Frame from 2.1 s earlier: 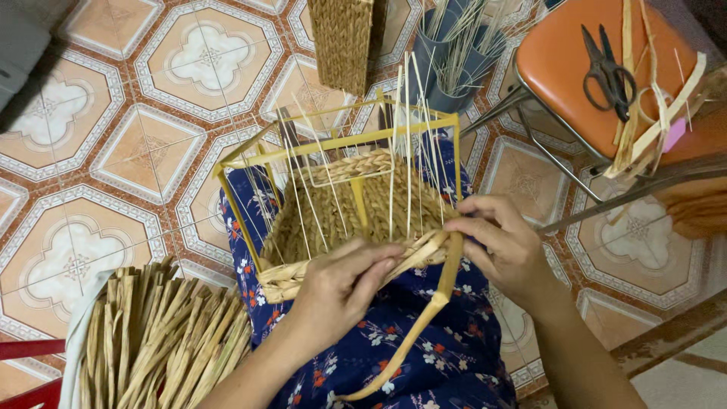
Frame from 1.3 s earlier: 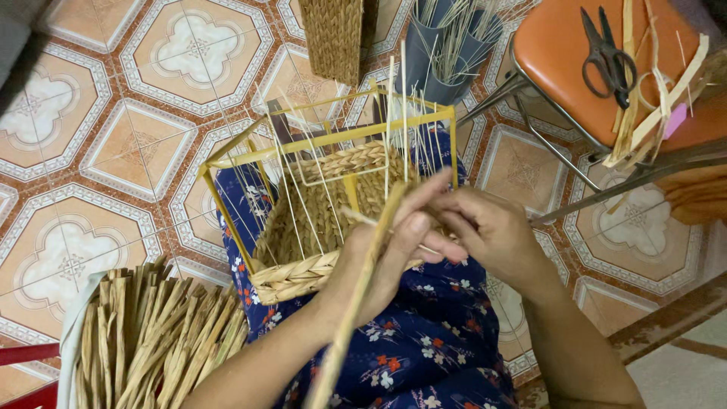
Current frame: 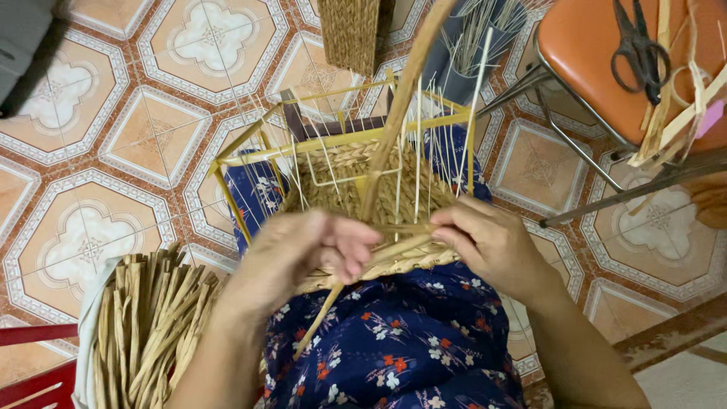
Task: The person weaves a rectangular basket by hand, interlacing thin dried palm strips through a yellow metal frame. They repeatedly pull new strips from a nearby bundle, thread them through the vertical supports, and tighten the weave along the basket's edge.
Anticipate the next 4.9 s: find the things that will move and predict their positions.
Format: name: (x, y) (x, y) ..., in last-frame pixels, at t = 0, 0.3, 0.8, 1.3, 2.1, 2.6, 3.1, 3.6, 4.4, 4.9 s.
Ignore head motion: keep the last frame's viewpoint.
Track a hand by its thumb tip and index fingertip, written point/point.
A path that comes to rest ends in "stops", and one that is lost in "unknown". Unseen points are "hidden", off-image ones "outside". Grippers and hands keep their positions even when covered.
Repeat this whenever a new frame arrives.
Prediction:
left hand: (327, 213)/(369, 234) (429, 216)/(427, 217) (424, 226)/(423, 217) (390, 254)/(392, 231) (332, 248)/(331, 231) (421, 212)/(420, 215) (363, 257)/(360, 238) (331, 270)/(356, 239) (370, 270)/(370, 252) (363, 304)/(364, 244)
right hand: (435, 231)/(437, 220) (447, 229)/(444, 220) (444, 218)/(439, 206) (435, 229)/(423, 225) (413, 244)/(410, 228) (447, 225)/(440, 210) (430, 227)/(424, 221) (411, 249)/(404, 227) (402, 235)/(397, 234) (419, 213)/(412, 198)

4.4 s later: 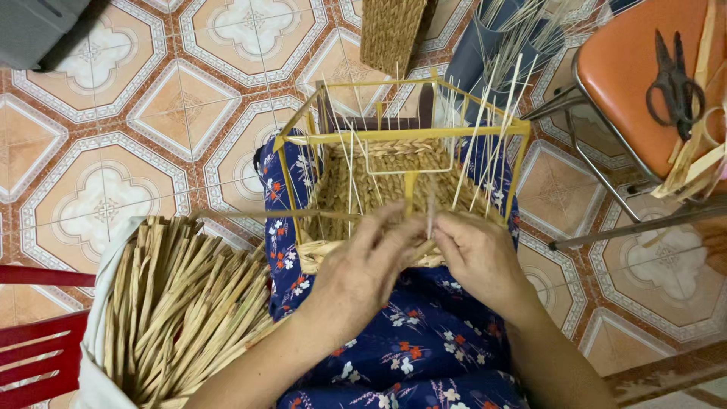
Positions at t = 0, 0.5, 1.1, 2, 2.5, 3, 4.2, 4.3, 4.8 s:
woven basket with yellow metal frame: (400, 184) (392, 175) (397, 181) (394, 187) (390, 187) (395, 181) (356, 175) (362, 169) (381, 169)
left hand: (408, 258)/(411, 239) (395, 290)/(407, 231) (400, 228)/(398, 215) (306, 260)/(306, 261) (386, 352)/(366, 253) (294, 193)/(332, 216) (170, 240)/(170, 236) (181, 248)/(180, 244) (166, 216)/(158, 226)
right hand: (433, 230)/(427, 229) (456, 210)/(450, 194) (425, 227)/(437, 205) (495, 227)/(487, 219) (413, 257)/(413, 221) (389, 234)/(386, 219) (424, 209)/(422, 190) (430, 206)/(428, 194) (435, 219)/(429, 211)

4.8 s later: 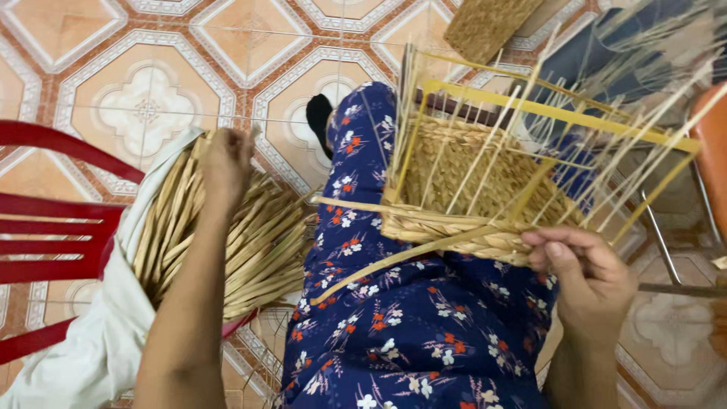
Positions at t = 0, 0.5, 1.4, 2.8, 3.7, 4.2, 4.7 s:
woven basket with yellow metal frame: (511, 173) (539, 190) (543, 190) (536, 199) (538, 200) (554, 205) (541, 204)
dried palm strip: hidden (338, 219) (318, 238) (484, 188) (325, 290) (244, 200) (468, 109)
left hand: (252, 141)/(241, 148) (497, 296)/(516, 267) (497, 249)/(494, 238) (481, 234)/(478, 232) (436, 278)/(470, 225) (448, 260)/(442, 236) (467, 227)/(466, 233)
right hand: (555, 243)/(548, 232) (512, 239)/(520, 225) (512, 283)/(518, 273) (495, 237)/(498, 228) (489, 241)/(489, 217) (464, 240)/(465, 233) (480, 226)/(477, 218)

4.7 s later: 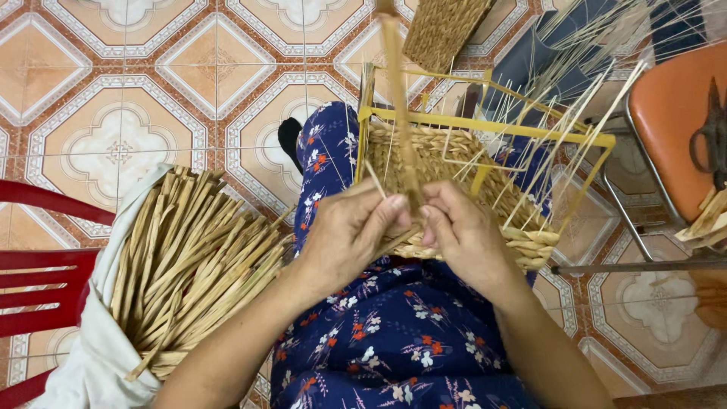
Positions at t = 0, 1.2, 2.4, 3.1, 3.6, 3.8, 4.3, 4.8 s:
dried palm strip: (398, 102) (143, 272) (341, 253) (222, 112) (394, 77) (397, 68) (405, 115) (269, 205)
left hand: (404, 209)/(407, 216) (364, 244)/(357, 228) (317, 237)/(321, 195) (359, 238)/(343, 217) (354, 191)/(371, 177) (351, 185)/(368, 179) (315, 185)/(325, 184) (206, 176)/(226, 171)
right hand: (425, 210)/(422, 203) (391, 215)/(392, 206) (390, 207)/(392, 200) (372, 209)/(377, 197) (371, 206)/(374, 198) (366, 213)/(363, 205) (400, 212)/(391, 192) (427, 210)/(419, 191)

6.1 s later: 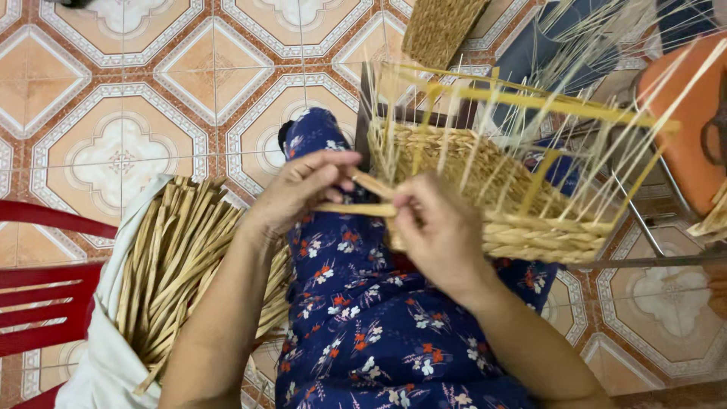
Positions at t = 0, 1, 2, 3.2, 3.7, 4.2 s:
woven basket with yellow metal frame: (505, 176) (409, 164) (408, 161) (419, 178) (427, 165) (422, 175)
dried palm strip: (352, 209) (466, 301) (490, 305) (498, 315) (512, 305) (502, 318)
left hand: (335, 171)/(350, 163) (305, 177)/(281, 147) (529, 220)/(538, 203) (177, 210)/(173, 204) (230, 233)/(217, 232) (170, 154)/(181, 147)
right hand: (403, 200)/(403, 200) (529, 214)/(528, 201) (526, 208)/(523, 202) (529, 210)/(538, 205) (529, 212)/(539, 212) (531, 212)/(538, 205)

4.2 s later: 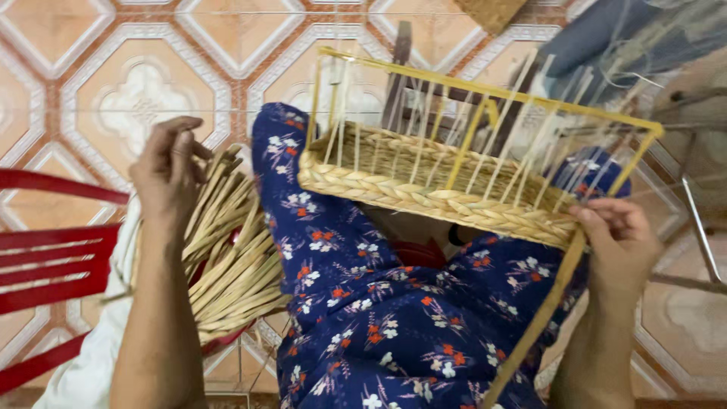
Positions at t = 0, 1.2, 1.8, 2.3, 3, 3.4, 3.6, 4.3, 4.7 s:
woven basket with yellow metal frame: (460, 159) (441, 154) (447, 154) (445, 155) (441, 156) (450, 155) (451, 153) (443, 153) (452, 156)
dried palm strip: (536, 324) (507, 317) (503, 317) (377, 280) (706, 286) (415, 162) (402, 172) (389, 175) (392, 161)
dried palm strip: (136, 256) (360, 211) (375, 214) (346, 219) (320, 260) (527, 229) (517, 237) (307, 184) (381, 95)
left hand: (186, 133)/(197, 125) (575, 220)/(568, 217) (569, 221)/(584, 208) (523, 228)/(537, 219) (570, 204)/(557, 209) (519, 205)/(536, 167) (514, 198)/(516, 188) (499, 206)/(513, 201) (544, 204)/(523, 193)
right hand: (585, 211)/(596, 204) (587, 235)/(593, 231) (585, 212)/(584, 209) (579, 222)/(582, 202) (566, 204)/(568, 199) (560, 207)/(552, 197) (568, 200)/(567, 195) (596, 197)/(593, 189) (542, 201)/(544, 192)

